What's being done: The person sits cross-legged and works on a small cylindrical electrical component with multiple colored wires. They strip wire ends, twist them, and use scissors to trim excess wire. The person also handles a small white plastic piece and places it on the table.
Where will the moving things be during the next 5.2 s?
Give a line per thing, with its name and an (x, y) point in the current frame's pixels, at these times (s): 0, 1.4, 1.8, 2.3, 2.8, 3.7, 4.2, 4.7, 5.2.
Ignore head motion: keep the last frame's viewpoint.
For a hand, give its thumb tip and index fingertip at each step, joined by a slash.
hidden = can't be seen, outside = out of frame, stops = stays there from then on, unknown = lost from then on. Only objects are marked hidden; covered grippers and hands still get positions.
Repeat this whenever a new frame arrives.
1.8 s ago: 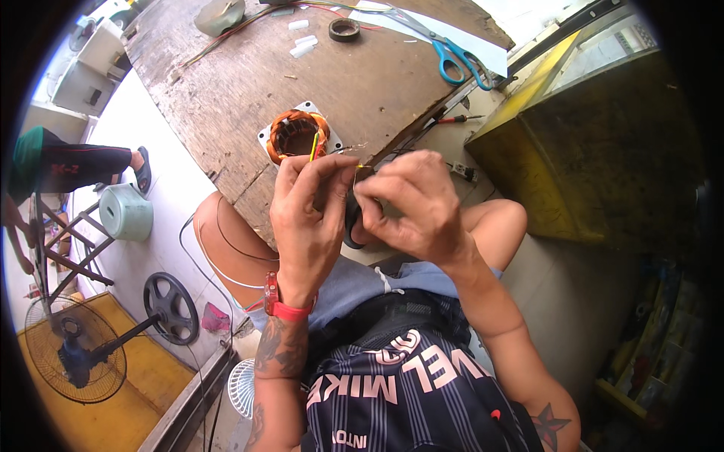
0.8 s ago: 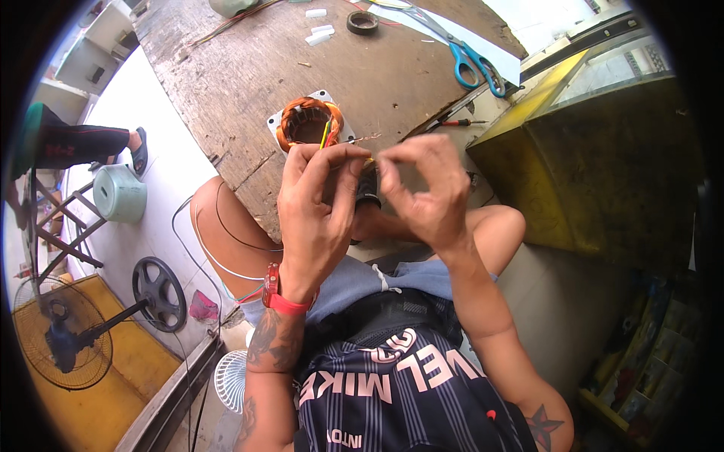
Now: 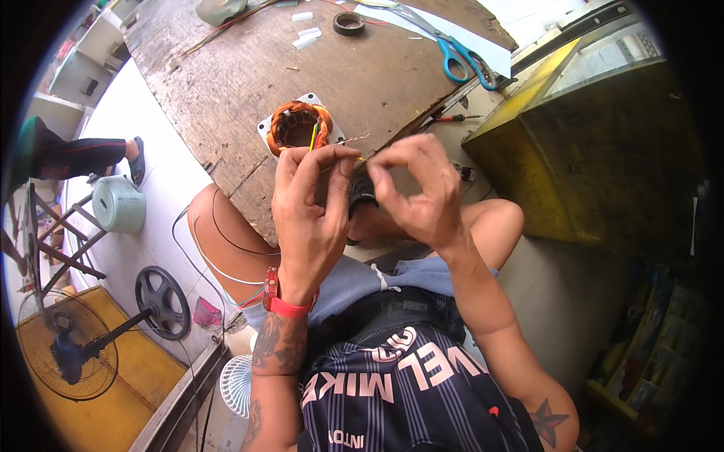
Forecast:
left hand: (348, 164)/(347, 154) (326, 179)/(322, 163) (314, 171)/(321, 168) (312, 172)/(321, 173) (316, 169)/(321, 170) (315, 172)/(319, 172) (314, 170)/(319, 172) (316, 172)/(320, 172) (317, 176)/(321, 165)
right hand: (381, 167)/(382, 161) (343, 158)/(337, 161) (343, 147)/(336, 149) (342, 150)/(333, 149) (336, 158)/(328, 153) (334, 164)/(328, 157) (333, 166)/(327, 155) (333, 164)/(327, 157) (338, 157)/(330, 152)

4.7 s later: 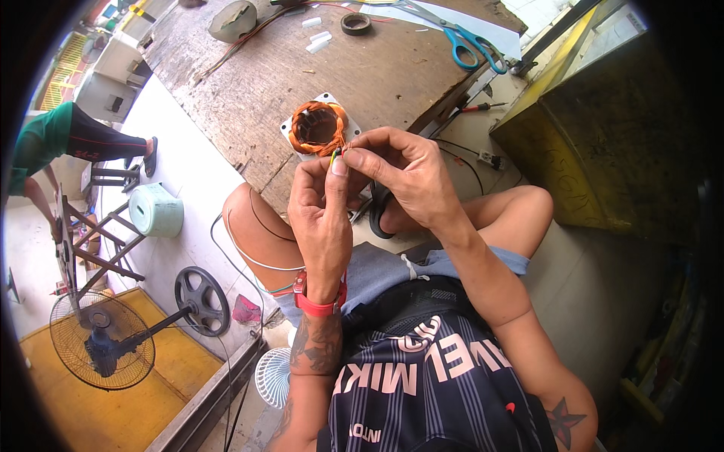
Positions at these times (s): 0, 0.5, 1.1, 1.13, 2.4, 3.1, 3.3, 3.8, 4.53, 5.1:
left hand: (336, 165)/(342, 166) (337, 168)/(342, 159) (343, 163)/(338, 152) (343, 162)/(338, 152) (341, 159)/(341, 128) (331, 130)/(336, 121) (330, 130)/(335, 121) (333, 130)/(336, 123) (336, 133)/(337, 123) (340, 136)/(343, 128)
right hand: (352, 157)/(346, 151) (355, 149)/(348, 146) (354, 149)/(348, 145) (353, 149)/(348, 146) (337, 144)/(339, 129) (345, 120)/(338, 116) (348, 122)/(342, 116) (344, 119)/(340, 115) (341, 119)/(336, 114) (474, 50)/(476, 42)

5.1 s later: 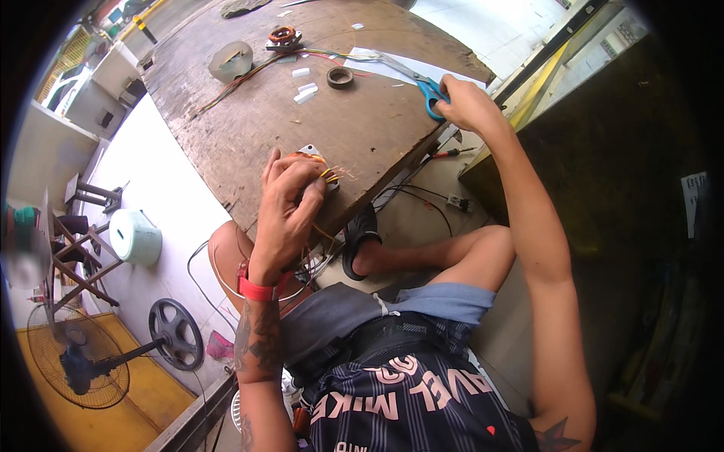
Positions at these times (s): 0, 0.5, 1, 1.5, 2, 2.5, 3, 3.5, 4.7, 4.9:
blue-handled scissors: (419, 80) (464, 97) (372, 230) (367, 216) (417, 146) (410, 65) stops
small translucent green plastic piece: (287, 60) (287, 60) (287, 60) (287, 60) (287, 60) (287, 60) (266, 90) (382, 132) hidden hidden
left hand: (321, 184)/(324, 177) (322, 186)/(326, 179) (321, 184)/(324, 179) (320, 186)/(325, 178) (322, 189)/(327, 181) (329, 194)/(332, 190) (335, 201)/(339, 195) (329, 196)/(333, 190) (322, 182)/(326, 177) (323, 183)/(327, 175)
right hand: (444, 101)/(447, 94) (448, 124)/(464, 107) (360, 278)/(375, 238) (352, 258)/(367, 238) (406, 186)/(424, 149) (414, 72)/(417, 63) (295, 87)/(283, 88) (416, 149)/(395, 136) (341, 181)/(347, 156) (329, 178)/(332, 158)

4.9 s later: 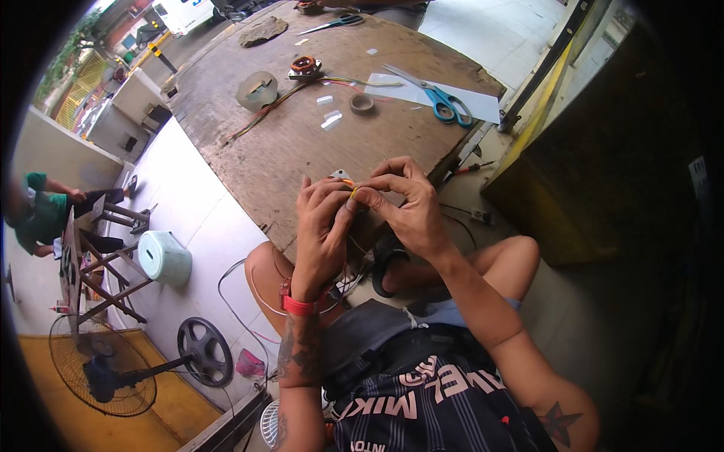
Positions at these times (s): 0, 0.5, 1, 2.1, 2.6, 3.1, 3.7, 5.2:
left hand: (354, 205)/(357, 198) (324, 201)/(323, 191) (348, 198)/(350, 184) (364, 214)/(349, 204) (351, 204)/(337, 197) (350, 206)/(342, 200) (348, 209)/(337, 199) (343, 214)/(332, 208)
right hand: (360, 200)/(361, 181) (366, 208)/(370, 197) (360, 203)/(364, 191) (357, 188)/(363, 179) (354, 191)/(360, 183) (350, 186)/(352, 182) (355, 202)/(349, 179) (344, 202)/(346, 192)

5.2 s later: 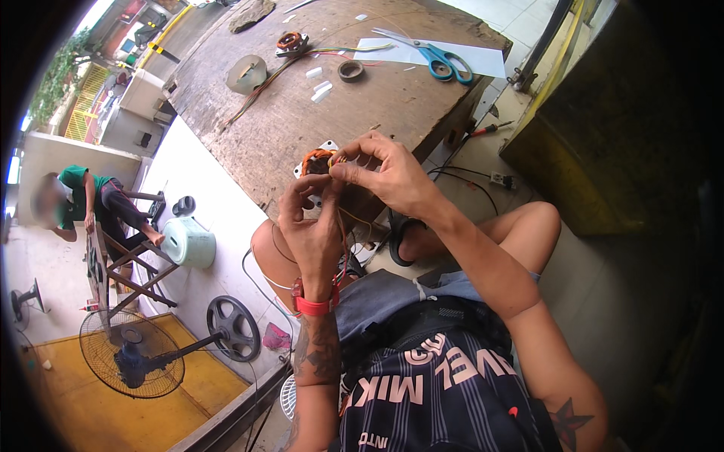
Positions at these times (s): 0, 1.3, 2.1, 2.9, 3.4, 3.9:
left hand: (337, 185)/(326, 181) (342, 193)/(335, 189) (347, 192)/(339, 190) (349, 191)/(341, 192) (349, 189)/(340, 188) (347, 192)/(337, 186)
right hand: (333, 174)/(338, 163) (335, 165)/(346, 158) (387, 18)/(400, 15) (388, 25)/(393, 16) (617, 39)/(601, 18) unknown

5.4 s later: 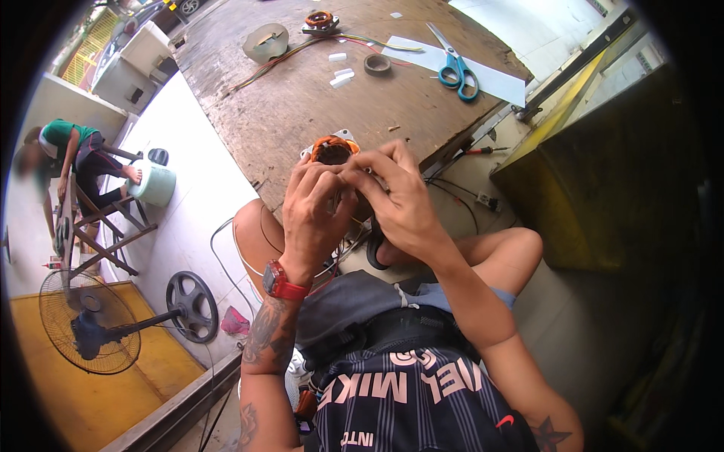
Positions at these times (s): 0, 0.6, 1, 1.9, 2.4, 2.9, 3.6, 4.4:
thin tan string: (344, 173) (363, 195) (362, 183) (365, 176) (371, 177) (371, 179) (387, 192) (376, 185)
right hand: (348, 179)/(349, 170) (375, 214)/(374, 198) (361, 202)/(362, 189) (381, 171)/(366, 161) (384, 183)/(372, 171) (387, 185)/(379, 171) (391, 155)/(391, 138) (389, 207)/(384, 184)

